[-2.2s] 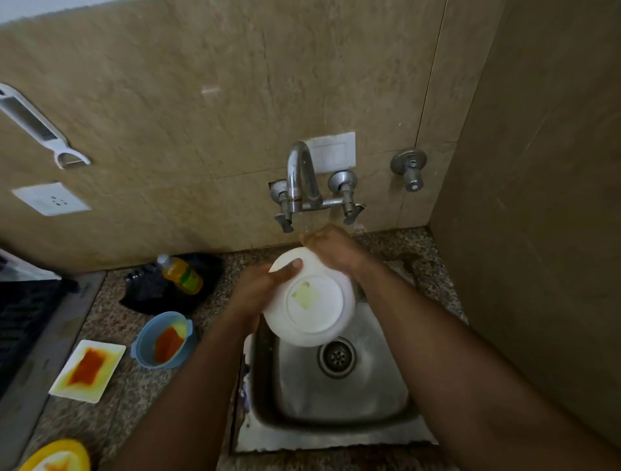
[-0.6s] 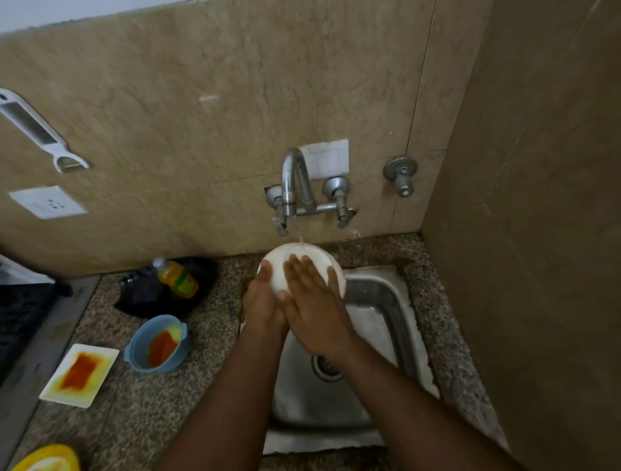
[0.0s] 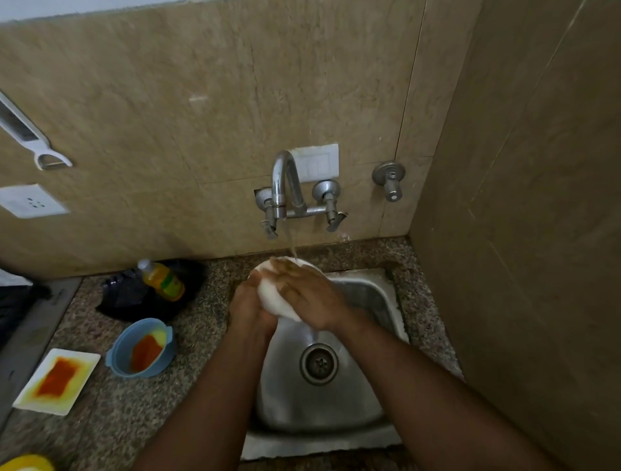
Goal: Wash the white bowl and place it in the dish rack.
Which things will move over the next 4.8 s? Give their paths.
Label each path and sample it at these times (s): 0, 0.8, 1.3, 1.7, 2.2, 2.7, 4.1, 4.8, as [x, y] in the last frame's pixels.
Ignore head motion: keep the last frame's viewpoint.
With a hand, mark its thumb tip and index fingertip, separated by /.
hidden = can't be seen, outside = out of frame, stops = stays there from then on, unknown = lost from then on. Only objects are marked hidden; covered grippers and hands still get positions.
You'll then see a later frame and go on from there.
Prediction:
white bowl: [286, 288] [314, 268] [290, 284] [314, 298] [308, 280] [298, 247] [220, 314] [3, 329]
left hand: [261, 274]/[280, 274] [315, 296]/[302, 290] [269, 300]/[266, 280] [287, 290]/[288, 281] [280, 286]/[280, 274] [265, 258]/[261, 244] [168, 369]/[172, 331] outside
right hand: [281, 282]/[272, 262] [328, 271]/[323, 264] [325, 248]/[323, 242] [316, 245]/[334, 217] [344, 265]/[326, 247] [346, 242]/[322, 206] [245, 309]/[241, 305] outside/[8, 309]

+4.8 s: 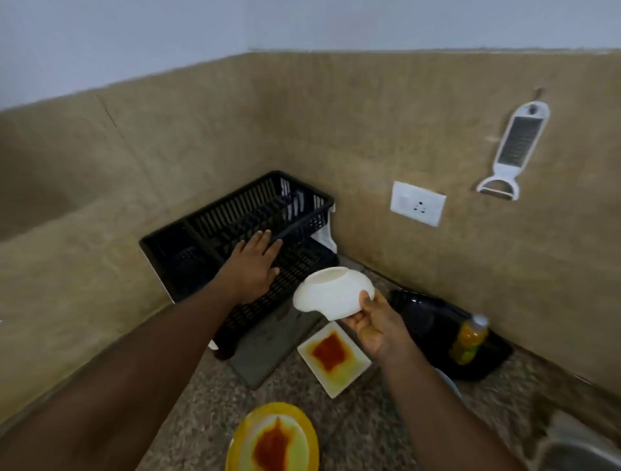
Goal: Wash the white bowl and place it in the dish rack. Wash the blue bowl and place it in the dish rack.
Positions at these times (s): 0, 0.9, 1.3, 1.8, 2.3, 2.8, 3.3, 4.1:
white bowl: [333, 292] [303, 272] [294, 265] stops
blue plastic bowl: [450, 384] [450, 384] [450, 384] [450, 384] [468, 435] outside outside outside
left hand: [278, 267]/[277, 238] [271, 260]/[280, 232] [273, 262]/[282, 233] [359, 344]/[352, 339] [452, 411]/[433, 400] outside outside outside
right hand: [358, 294]/[357, 286] [296, 247]/[297, 241] [300, 249]/[307, 247] [385, 352]/[384, 341] [506, 450]/[499, 432] outside outside outside

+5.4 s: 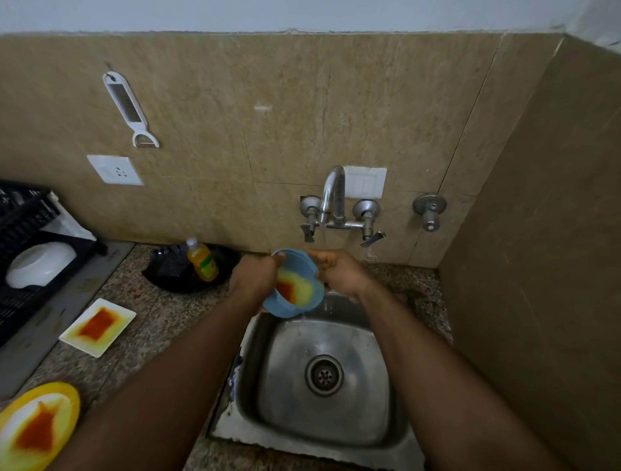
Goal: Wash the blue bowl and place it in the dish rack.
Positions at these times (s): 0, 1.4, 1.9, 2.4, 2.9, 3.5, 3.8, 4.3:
blue plastic bowl: [294, 284] [306, 283] [305, 277] [298, 265] [307, 270] [303, 279] [305, 274] [306, 279]
left hand: [281, 252]/[277, 265] [300, 245]/[299, 269] [292, 248]/[293, 262] [277, 238]/[278, 238] [287, 236]/[282, 252] [286, 267]/[292, 258] [289, 266]/[291, 255] [297, 251]/[290, 262]
right hand: [318, 275]/[303, 255] [321, 259]/[323, 269] [329, 264]/[328, 282] [319, 268]/[311, 265] [324, 273]/[316, 270] [323, 271]/[318, 282] [327, 268]/[321, 283] [310, 283]/[313, 283]

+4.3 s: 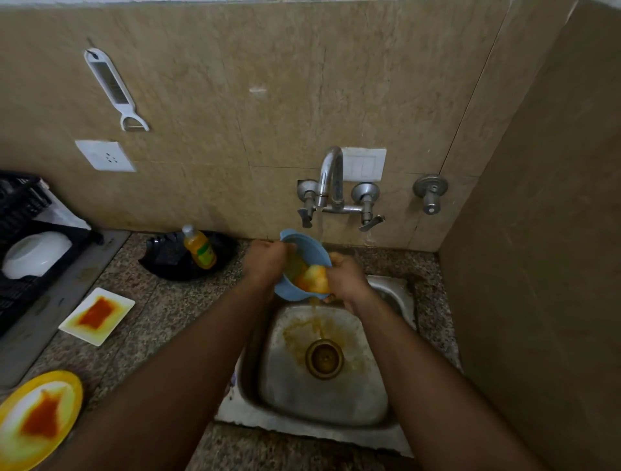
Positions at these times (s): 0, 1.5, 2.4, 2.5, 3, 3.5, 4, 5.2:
blue plastic bowl: [304, 265] [298, 263] [306, 266] [308, 271] [304, 283] [303, 282] [315, 278] [308, 281]
left hand: [294, 237]/[288, 248] [280, 252]/[281, 242] [296, 247]/[284, 250] [295, 239]/[292, 251] [293, 260]/[294, 266] [284, 272]/[288, 265] [297, 278]/[303, 269] [327, 288]/[301, 264]
right hand: [309, 269]/[311, 269] [318, 257]/[315, 252] [324, 270]/[318, 268] [325, 259]/[320, 267] [317, 326]/[294, 299] [305, 315]/[304, 313] [301, 319]/[299, 291] [289, 319]/[295, 301]

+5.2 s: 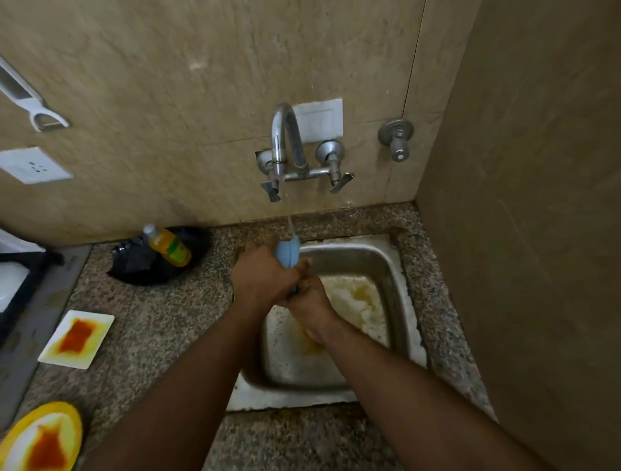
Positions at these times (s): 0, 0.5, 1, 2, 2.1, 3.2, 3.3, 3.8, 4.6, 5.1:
blue plastic bowl: [287, 256] [280, 254] [284, 261] [279, 252] [283, 261] [282, 251] [290, 259] [284, 251] [302, 273] [305, 265]
left hand: [308, 260]/[277, 241] [269, 261]/[272, 238] [271, 257]/[278, 241] [274, 267]/[244, 244] [270, 273]/[262, 249] [276, 271]/[264, 252] [275, 270]/[276, 255] [280, 268]/[268, 247] [280, 260]/[292, 269] [286, 263]/[286, 267]
right hand: [276, 299]/[279, 279] [301, 281]/[281, 248] [304, 283]/[302, 268] [302, 286]/[300, 285] [300, 294]/[304, 285] [304, 277]/[298, 275] [306, 286]/[314, 275] [304, 278]/[300, 272] [306, 315]/[288, 298] [319, 283]/[320, 284]

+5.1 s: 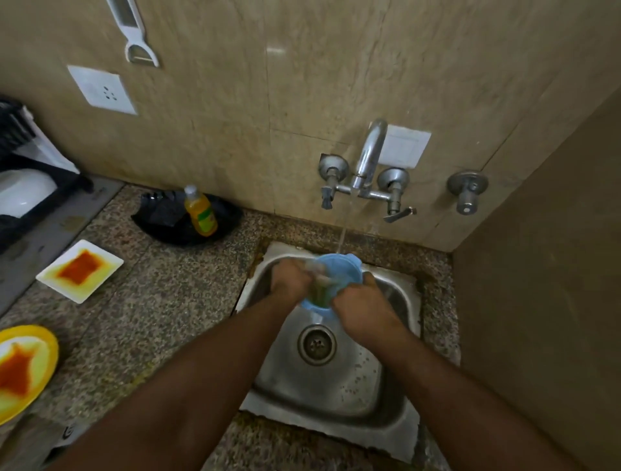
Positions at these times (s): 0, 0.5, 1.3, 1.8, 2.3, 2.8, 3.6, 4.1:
blue plastic bowl: [332, 282] [343, 267] [322, 262] [334, 284] [318, 284] [319, 249] [336, 271] [325, 280]
left hand: [313, 272]/[310, 276] [327, 244]/[337, 263] [325, 255]/[320, 240] [327, 265]/[330, 269] [312, 247]/[321, 262] [319, 243]/[332, 243] [326, 237]/[332, 256] [332, 236]/[345, 254]
right hand: [342, 306]/[342, 306] [355, 284]/[354, 285] [328, 296]/[320, 282] [363, 301]/[349, 289] [332, 259]/[329, 253] [319, 265]/[323, 248] [338, 237]/[334, 250] [339, 240]/[331, 256]

